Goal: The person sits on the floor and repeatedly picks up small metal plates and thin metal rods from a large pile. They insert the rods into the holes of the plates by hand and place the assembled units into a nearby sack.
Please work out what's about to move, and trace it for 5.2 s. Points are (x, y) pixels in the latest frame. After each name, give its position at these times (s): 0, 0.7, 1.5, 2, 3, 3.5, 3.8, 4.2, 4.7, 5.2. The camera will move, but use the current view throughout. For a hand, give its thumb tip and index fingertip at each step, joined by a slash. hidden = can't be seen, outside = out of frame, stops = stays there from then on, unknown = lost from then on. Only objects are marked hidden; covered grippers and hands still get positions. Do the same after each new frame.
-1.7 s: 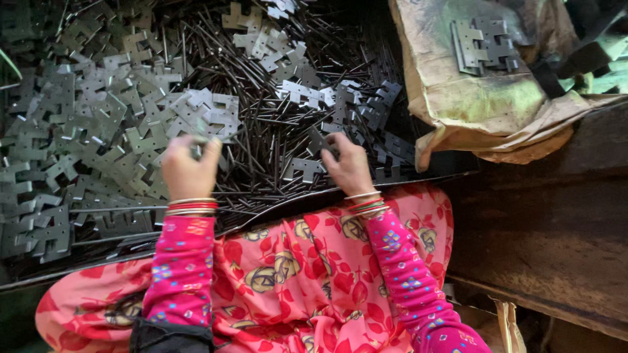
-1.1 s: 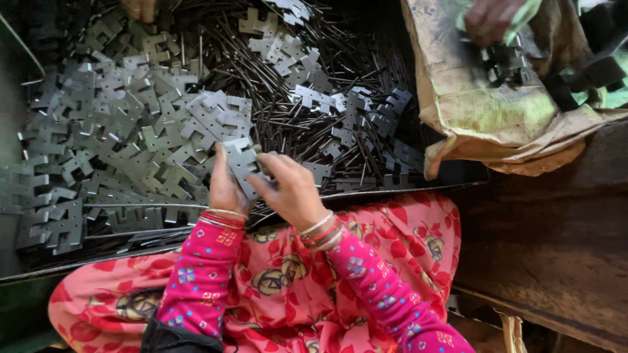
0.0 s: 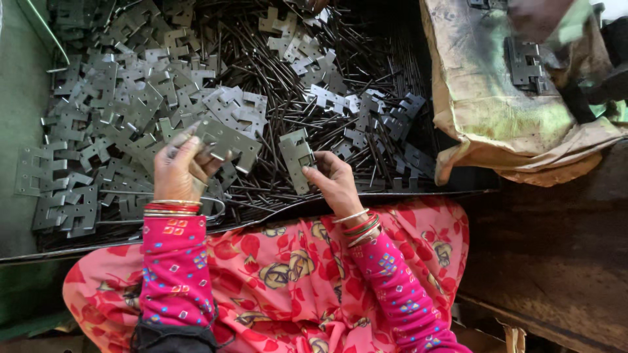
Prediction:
notched metal hinge plate: (293, 162) (487, 34) (519, 61) (519, 61) hidden hidden hidden hidden hidden hidden
notched metal hinge plate: (301, 160) (495, 38) (528, 62) (528, 62) hidden hidden hidden hidden hidden hidden
notched metal hinge plate: (229, 145) (235, 162) (179, 135) (286, 149) (270, 162) (295, 156) (379, 87) (513, 70) (511, 64) (511, 64)
notched metal hinge plate: (329, 171) (329, 171) (319, 166) (320, 167) (278, 162) (302, 154) (388, 88) (524, 72) (520, 65) (520, 65)
notched metal hinge plate: hidden hidden hidden hidden hidden hidden (203, 134) (204, 108) (183, 144) (275, 162)
left hand: (191, 138)/(201, 124) (212, 151)/(207, 143) (198, 144)/(210, 144) (286, 162)/(282, 152) (256, 140)/(281, 138) (219, 157)/(215, 146) (188, 127)/(188, 130) (204, 134)/(196, 115) (176, 127)/(202, 137) (263, 169)/(264, 163)
right hand: (306, 168)/(306, 158) (498, 52)/(505, 45) (328, 165)/(332, 160) (327, 168)/(330, 155) (284, 173)/(280, 158) (305, 163)/(304, 154) (390, 113)/(396, 104) (543, 60)/(591, 55) (366, 99)/(384, 86) (360, 123)/(366, 112)

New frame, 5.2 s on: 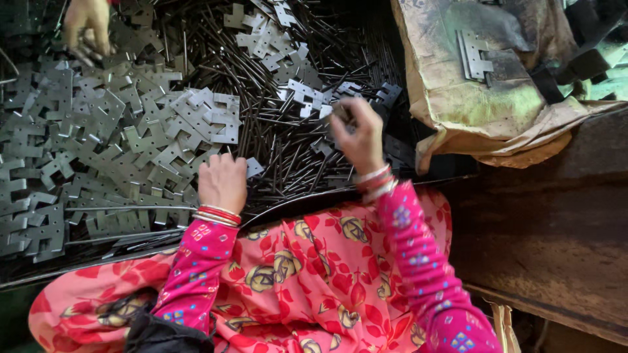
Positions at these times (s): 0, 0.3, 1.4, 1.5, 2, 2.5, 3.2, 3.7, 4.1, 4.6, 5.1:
notched metal hinge plate: (249, 168) (229, 167) (217, 164) (219, 169) (227, 170) (256, 166) (437, 59) (471, 45) (471, 45) hidden hidden
notched metal hinge plate: hidden (337, 151) (308, 140) (294, 137) (238, 170) (265, 164) (444, 60) (482, 45) (482, 45) hidden hidden
notched metal hinge plate: hidden hidden hidden hidden hidden hidden (178, 163) (196, 157) (198, 156) (215, 159) (186, 153)
left hand: (238, 176)/(238, 170) (245, 176)/(238, 171) (211, 153)/(229, 157) (210, 148)/(230, 150) (214, 150)/(241, 147) (180, 180)/(150, 157) (141, 151)/(152, 145) (184, 148)/(181, 142) (160, 158)/(159, 138) (205, 164)/(208, 162) (191, 151)/(208, 150)
right hand: (332, 122)/(337, 110) (330, 152)/(337, 147) (327, 147)/(322, 147) (316, 150)/(312, 147) (264, 175)/(270, 160) (273, 170)/(270, 164) (450, 56)/(446, 57) (382, 94)/(382, 97) (333, 144)/(347, 120) (339, 138)/(353, 127) (341, 147)/(353, 127)

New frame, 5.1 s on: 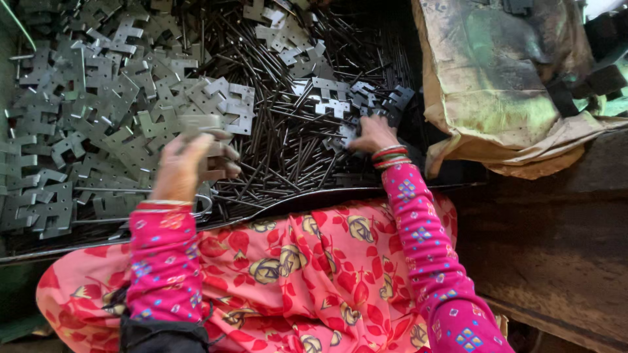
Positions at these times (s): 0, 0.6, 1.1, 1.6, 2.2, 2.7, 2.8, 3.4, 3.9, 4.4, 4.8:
notched metal hinge plate: (206, 142) (225, 149) (241, 164) (288, 152) (457, 66) (525, 39) (525, 39) (525, 39) hidden hidden hidden
notched metal hinge plate: (348, 134) (334, 137) (251, 163) (297, 150) (465, 68) (532, 40) (532, 40) (532, 40) hidden hidden hidden
notched metal hinge plate: hidden hidden hidden hidden (185, 118) (242, 161) (244, 141) (229, 133) (243, 136) (244, 150) (273, 156)
notched metal hinge plate: hidden hidden hidden hidden hidden hidden hidden (328, 141) (325, 133) (253, 150) (281, 154)
left hand: (206, 140)/(222, 140) (226, 143)/(246, 144) (238, 144)/(268, 144) (235, 144)/(216, 138) (144, 111)/(144, 114) (227, 145)/(223, 136) (218, 141)/(216, 125) (254, 140)/(248, 143) (248, 135)/(260, 138) (228, 124)/(265, 130) (263, 123)/(277, 132)
right hand: (352, 147)/(364, 128) (342, 131)/(342, 131) (282, 149)/(284, 140) (305, 159)/(303, 151) (440, 89)/(443, 78) (460, 60)/(469, 56) (400, 87)/(403, 85) (335, 168)/(339, 151) (328, 139)/(339, 141) (255, 173)/(264, 154) (289, 163)/(288, 151)

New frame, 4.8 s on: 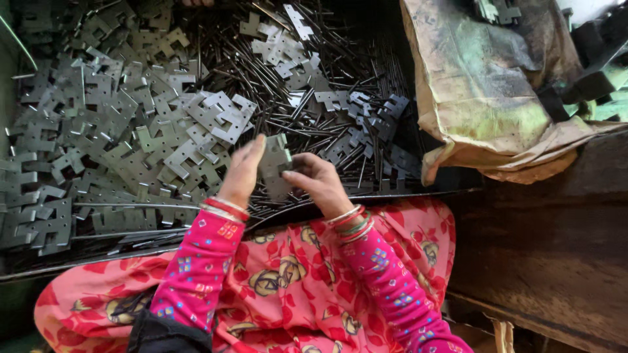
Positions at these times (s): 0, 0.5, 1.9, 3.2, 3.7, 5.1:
notched metal hinge plate: (272, 167) (426, 56) (472, 48) hidden hidden hidden
notched metal hinge plate: (280, 165) (435, 57) (481, 50) hidden hidden hidden
notched metal hinge plate: hidden (226, 115) (270, 155) (259, 159) (285, 150) (468, 54)
notched metal hinge plate: hidden hidden (342, 120) (268, 158) (294, 149) (477, 57)
notched metal hinge plate: hidden hidden hidden (221, 116) (228, 106) (182, 110)
left hand: (261, 135)/(275, 144) (214, 127)/(215, 118) (274, 167)/(261, 163) (248, 130)/(273, 136) (239, 140)/(226, 125) (180, 123)/(187, 102)
right hand: (288, 173)/(286, 162) (446, 67)/(448, 60) (340, 135)/(344, 128) (275, 167)/(272, 155) (297, 156)/(296, 149) (320, 95)/(334, 78)

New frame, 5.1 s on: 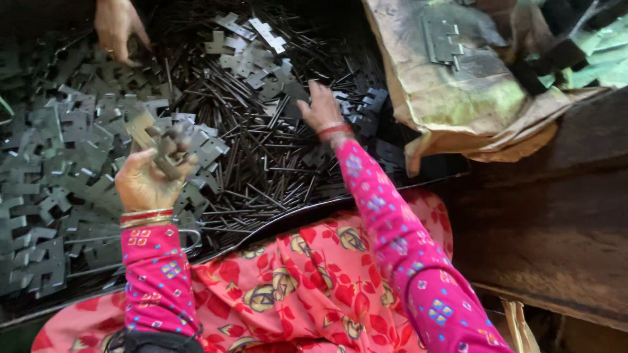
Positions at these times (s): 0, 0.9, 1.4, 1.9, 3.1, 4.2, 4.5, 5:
notched metal hinge plate: (152, 137) (201, 144) (236, 172) (239, 177) (341, 64) (437, 48) hidden hidden
notched metal hinge plate: (296, 98) (327, 165) (260, 153) (249, 177) (350, 67) (445, 49) hidden hidden
notched metal hinge plate: hidden hidden hidden hidden (191, 144) (202, 156) (227, 154) (222, 156)
notched metal hinge plate: hidden hidden hidden hidden (319, 182) (303, 171) (305, 169) (306, 165)
left hand: (153, 151)/(157, 128) (221, 146)/(224, 149) (245, 154)/(259, 150) (247, 157)/(266, 162) (194, 144)/(184, 142) (218, 155)/(207, 160) (240, 164)/(227, 161) (240, 163)/(227, 158)
right hand: (298, 100)/(308, 82) (339, 152)/(341, 155) (291, 154)/(290, 148) (263, 143)/(261, 130) (359, 98)/(358, 90) (313, 173)/(316, 165) stops

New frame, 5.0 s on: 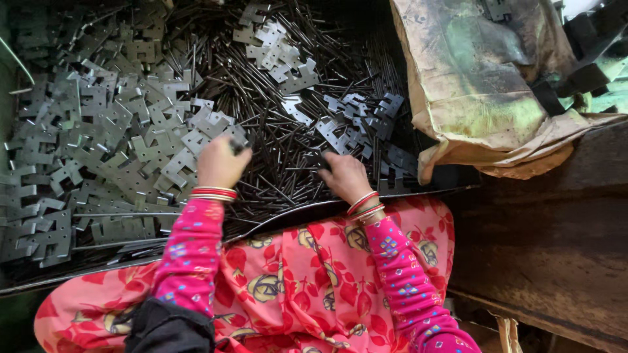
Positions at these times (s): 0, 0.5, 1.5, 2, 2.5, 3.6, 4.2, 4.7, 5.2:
notched metal hinge plate: (237, 142) (233, 150) (283, 156) (437, 43) (474, 41) hidden hidden hidden hidden
notched metal hinge plate: (318, 160) (288, 135) (291, 154) (446, 45) (483, 43) hidden hidden hidden hidden
notched metal hinge plate: hidden hidden hidden (163, 136) (216, 132) (219, 135) (212, 139) (221, 142) (239, 145)
notched metal hinge plate: hidden hidden hidden hidden hidden (324, 126) (299, 135) (242, 145) (251, 146)
left hand: (253, 152)/(241, 145) (234, 133)/(253, 133) (240, 140)/(225, 121) (138, 111)/(157, 110) (193, 110)/(217, 118) (201, 117)/(218, 120) (215, 122)/(230, 120) (201, 117)/(230, 118) (211, 117)/(228, 120)
right hand: (320, 169)/(328, 160) (295, 134)/(300, 128) (293, 162)/(293, 155) (442, 69)/(443, 69) (395, 81)/(394, 82) (346, 123)/(336, 122) (286, 157)/(307, 147) (249, 157)/(251, 142) (262, 155)/(259, 147)

